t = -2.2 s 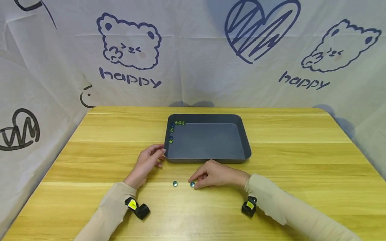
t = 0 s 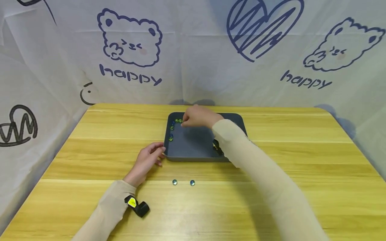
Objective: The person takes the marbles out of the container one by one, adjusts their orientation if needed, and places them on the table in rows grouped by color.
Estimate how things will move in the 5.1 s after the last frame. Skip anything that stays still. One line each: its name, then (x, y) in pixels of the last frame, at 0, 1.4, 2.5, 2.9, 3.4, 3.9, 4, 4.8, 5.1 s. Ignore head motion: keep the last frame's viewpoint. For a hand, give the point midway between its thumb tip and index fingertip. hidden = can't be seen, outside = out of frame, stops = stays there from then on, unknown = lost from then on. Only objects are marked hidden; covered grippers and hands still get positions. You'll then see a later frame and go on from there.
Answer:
blue glass marble: (171, 136) hidden hidden (184, 114) (200, 129) (209, 156) (210, 161) (210, 181) (210, 184)
right hand: (183, 127) (171, 134) (172, 131) (182, 114) (198, 129) (207, 154) (208, 160) (208, 178) (208, 181)

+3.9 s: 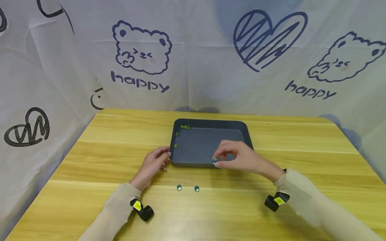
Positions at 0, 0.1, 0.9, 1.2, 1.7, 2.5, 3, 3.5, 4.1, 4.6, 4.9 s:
blue glass marble: (215, 161) (216, 166) (215, 186) (215, 189) stops
right hand: (212, 159) (214, 166) (213, 184) (213, 186) (213, 188) (213, 189) (214, 189) (214, 190) (216, 189) (218, 147) (207, 123)

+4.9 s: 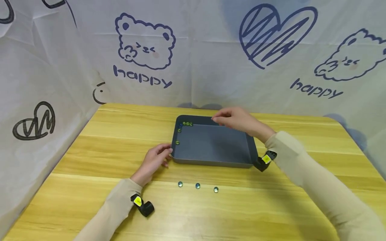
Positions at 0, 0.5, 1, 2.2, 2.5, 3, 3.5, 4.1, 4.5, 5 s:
blue glass marble: (180, 127) (180, 127) (180, 127) (180, 124) (184, 117) (195, 119) (219, 134) (232, 163) (233, 180) (234, 188)
right hand: (210, 120) (186, 117) (183, 122) (179, 124) (183, 119) (194, 119) (217, 135) (229, 161) (230, 177) (231, 186)

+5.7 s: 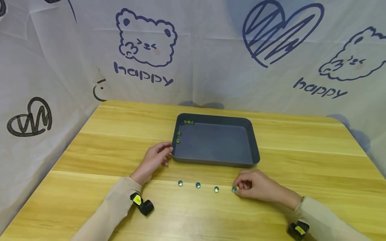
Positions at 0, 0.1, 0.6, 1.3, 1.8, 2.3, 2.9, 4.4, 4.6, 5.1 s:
right hand: (230, 187) (230, 187) (231, 187) (231, 188) (231, 187) (237, 175) (223, 122) (182, 121) (182, 124) (181, 125)

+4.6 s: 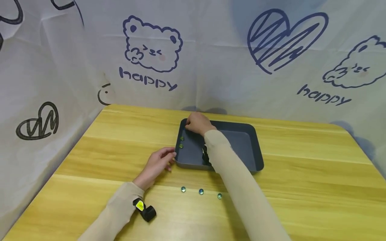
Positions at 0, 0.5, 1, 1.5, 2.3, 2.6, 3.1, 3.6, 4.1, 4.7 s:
blue glass marble: (186, 127) (185, 125) (185, 123) (189, 118) (202, 129) (211, 137) (223, 154) (233, 168) (237, 176) (249, 188)
right hand: (186, 128) (185, 130) (182, 122) (188, 118) (200, 130) (208, 137) (220, 153) (228, 166) (233, 174) (245, 185)

